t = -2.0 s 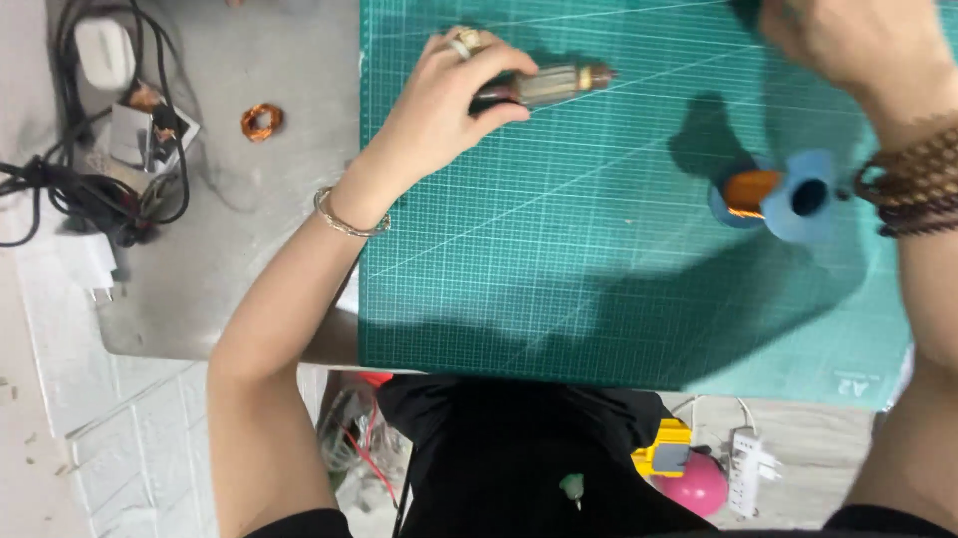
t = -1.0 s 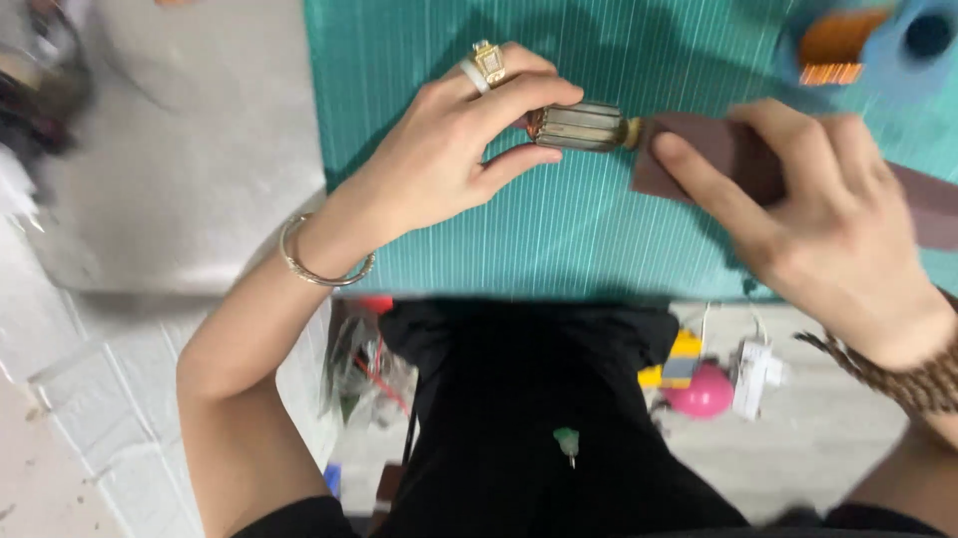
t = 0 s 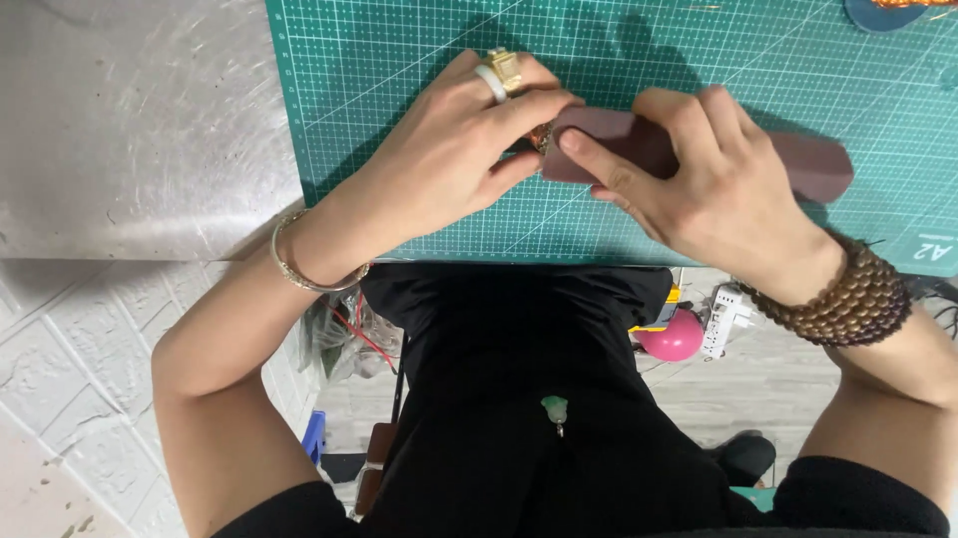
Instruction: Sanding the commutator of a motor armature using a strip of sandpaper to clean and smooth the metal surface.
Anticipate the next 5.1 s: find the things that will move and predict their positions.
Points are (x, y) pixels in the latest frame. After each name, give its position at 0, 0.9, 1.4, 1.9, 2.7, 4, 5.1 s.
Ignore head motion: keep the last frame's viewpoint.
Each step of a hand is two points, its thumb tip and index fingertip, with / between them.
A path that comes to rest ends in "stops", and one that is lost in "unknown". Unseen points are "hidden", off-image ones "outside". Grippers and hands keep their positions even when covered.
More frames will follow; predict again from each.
metal motor armature: (540, 139) (536, 135) (562, 136) (534, 137) (562, 139) (581, 164) (738, 417)
reddish-brown sandpaper strip: (674, 151) (662, 150) (688, 154) (664, 156) (685, 160) (853, 206) outside
left hand: (539, 156)/(568, 106) (546, 155)/(554, 123) (552, 169)/(570, 107) (535, 158)/(561, 112) (562, 175)/(569, 121) (551, 194)/(592, 142) (726, 510)/(835, 238)
right hand: (592, 183)/(569, 142) (583, 169)/(562, 130) (612, 171)/(600, 138) (586, 146)/(556, 138) (600, 178)/(588, 148) (791, 191)/(921, 121) outside/(836, 472)

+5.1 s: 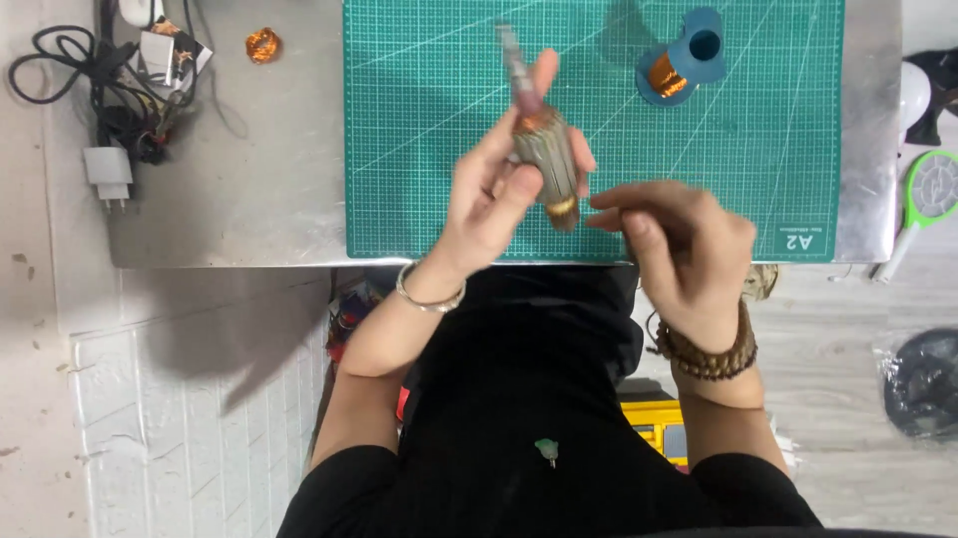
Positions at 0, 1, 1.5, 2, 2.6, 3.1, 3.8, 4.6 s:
metal motor armature: (545, 154) (532, 170) (417, 169) (375, 175) (349, 171) (476, 159) (532, 161) (530, 155)
reddish-brown sandpaper strip: (659, 227) (589, 227) (455, 212) (454, 202) (453, 190) (521, 236) (556, 238) (550, 213)
left hand: (536, 176)/(548, 66) (530, 191)/(514, 108) (404, 188)/(404, 112) (332, 198)/(365, 109) (314, 172)/(346, 108) (441, 155)/(492, 107) (511, 162)/(533, 113) (514, 162)/(524, 114)
right hand: (636, 212)/(619, 197) (568, 185)/(569, 192) (430, 186)/(459, 174) (426, 136)/(427, 156) (411, 120)/(428, 124) (509, 189)/(509, 190) (560, 170)/(565, 190) (567, 138)/(567, 169)

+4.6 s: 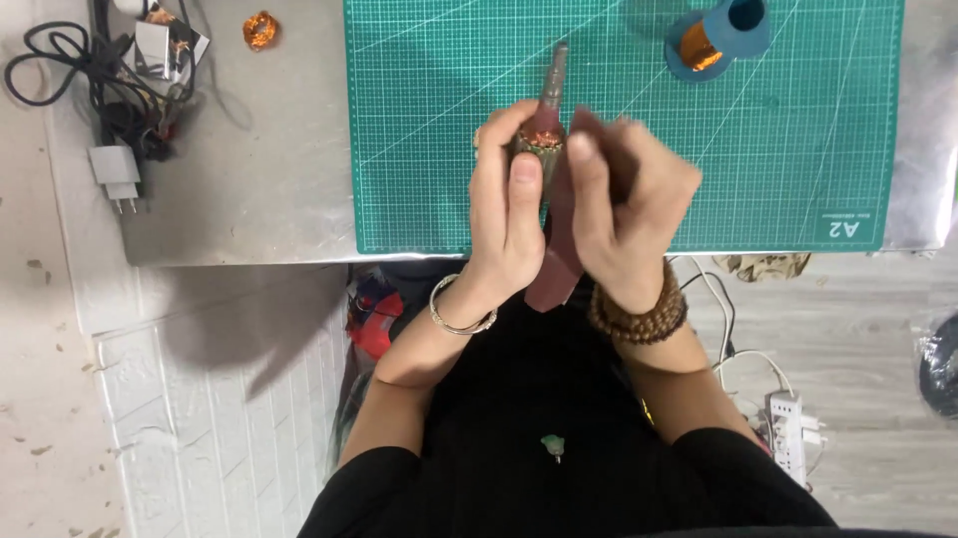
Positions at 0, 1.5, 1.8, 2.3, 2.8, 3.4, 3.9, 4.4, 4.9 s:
metal motor armature: (542, 152) (494, 160) (490, 164) (491, 171) (505, 174) (508, 168) (506, 167) (512, 157) (518, 162)
reddish-brown sandpaper strip: (564, 217) (555, 218) (535, 255) (545, 229) (548, 211) (533, 249) (624, 194) (625, 170) (621, 194)
left hand: (524, 164)/(536, 106) (468, 158)/(487, 108) (459, 164)/(493, 113) (470, 182)/(483, 127) (485, 184)/(502, 132) (490, 178)/(501, 119) (473, 144)/(535, 111) (483, 124)/(553, 92) (490, 130)/(554, 98)
right hand: (582, 136)/(583, 167) (564, 151)/(586, 189) (530, 204)/(540, 187) (530, 205)/(536, 205) (539, 186)/(547, 195) (541, 185)/(547, 187) (678, 126)/(621, 163) (613, 169)/(611, 144) (603, 198)/(603, 177)

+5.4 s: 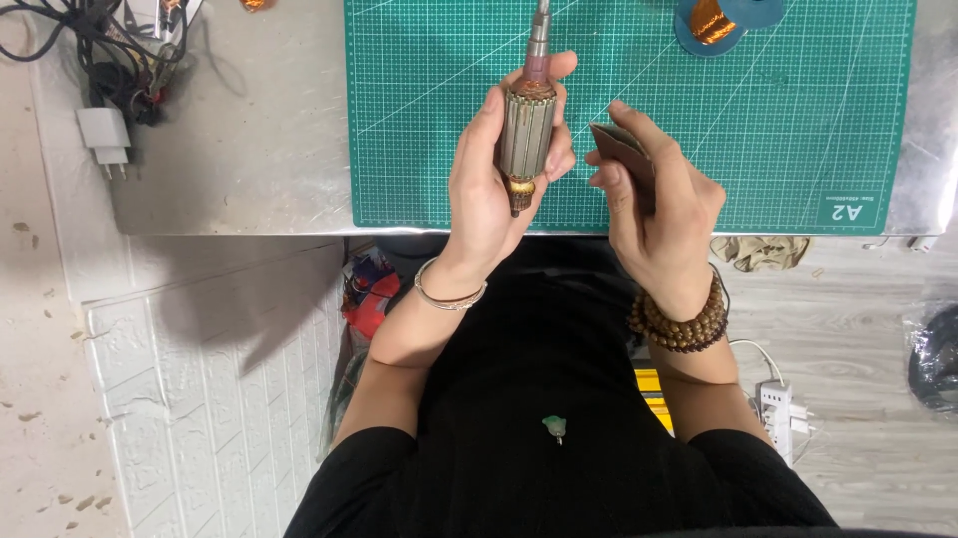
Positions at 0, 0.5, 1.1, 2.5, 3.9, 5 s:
metal motor armature: (528, 129) (533, 132) (546, 131) (555, 138) (579, 154) (555, 121)
reddish-brown sandpaper strip: (632, 158) (601, 175) (651, 174) (658, 166) (656, 158) (684, 137)
left hand: (500, 94)/(570, 60) (504, 91)/(581, 59) (511, 106)/(582, 87) (539, 97)/(618, 107) (570, 108)/(641, 123) (533, 95)/(590, 82)
right hand: (609, 163)/(620, 110) (596, 164)/(609, 135) (577, 165)/(541, 161) (626, 161)/(629, 140) (626, 181)/(619, 133) (675, 153)/(657, 94)

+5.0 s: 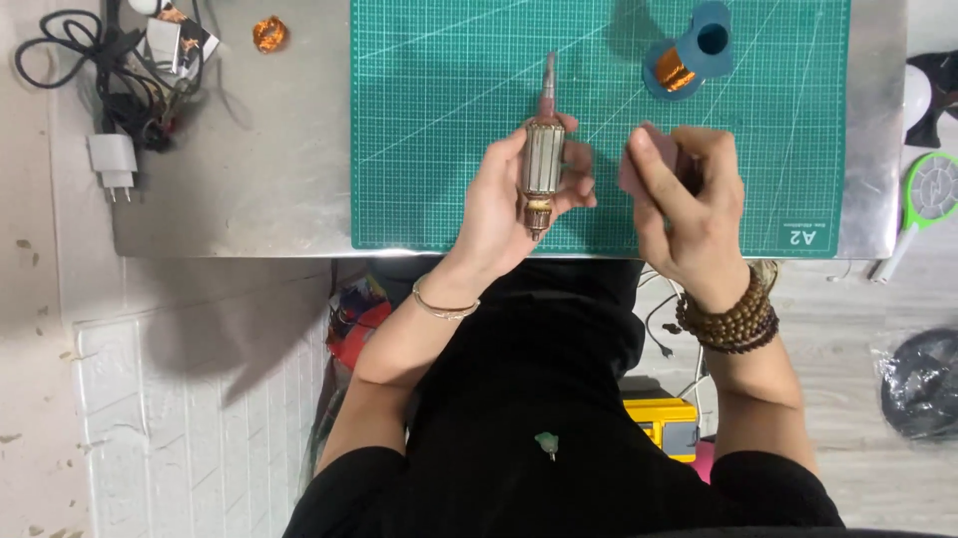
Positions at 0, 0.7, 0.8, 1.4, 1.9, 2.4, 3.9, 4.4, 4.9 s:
metal motor armature: (543, 154) (555, 173) (553, 177) (554, 175) (546, 169) (536, 178) stops
reddish-brown sandpaper strip: (656, 167) (634, 203) (638, 192) (625, 178) (653, 196) (646, 183) (681, 166) stops
left hand: (524, 131)/(574, 122) (529, 157)/(572, 122) (525, 154)/(571, 124) (532, 161)/(569, 133) (546, 191)/(558, 144) (526, 200)/(522, 163) stops
right hand: (648, 182)/(631, 131) (605, 235)/(607, 170) (603, 225)/(599, 159) (602, 213)/(584, 159) (594, 199)/(597, 142) (566, 196)/(552, 158) (542, 182)/(569, 182) (558, 158)/(585, 190) (547, 165)/(586, 188)

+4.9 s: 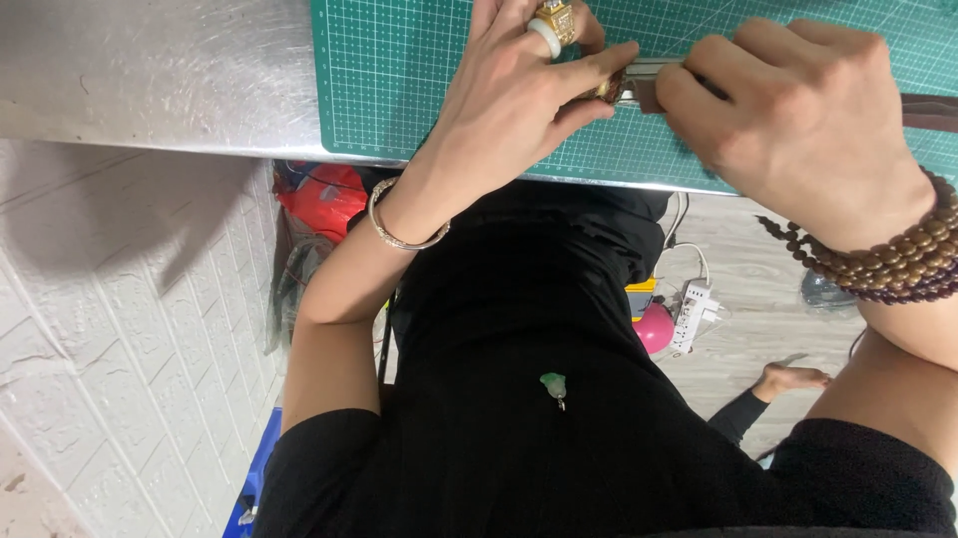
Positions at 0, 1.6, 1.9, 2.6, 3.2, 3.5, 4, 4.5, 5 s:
metal motor armature: (647, 75) hidden hidden (648, 25) (657, 27) (666, 6) (653, 47) stops
reddish-brown sandpaper strip: (919, 112) (880, 44) (847, 106) (906, 352) (944, 123) (944, 67) (927, 62) (922, 68) (918, 76)
left hand: (615, 101)/(629, 44) outside unknown
right hand: (663, 47)/(721, 111) (822, 20)/(849, 48) (764, 72)/(796, 93) (751, 427)/(762, 428) (745, 61)/(760, 86) (726, 25)/(748, 48) (698, 36)/(719, 51) (700, 49)/(713, 61) (709, 44)/(713, 66)

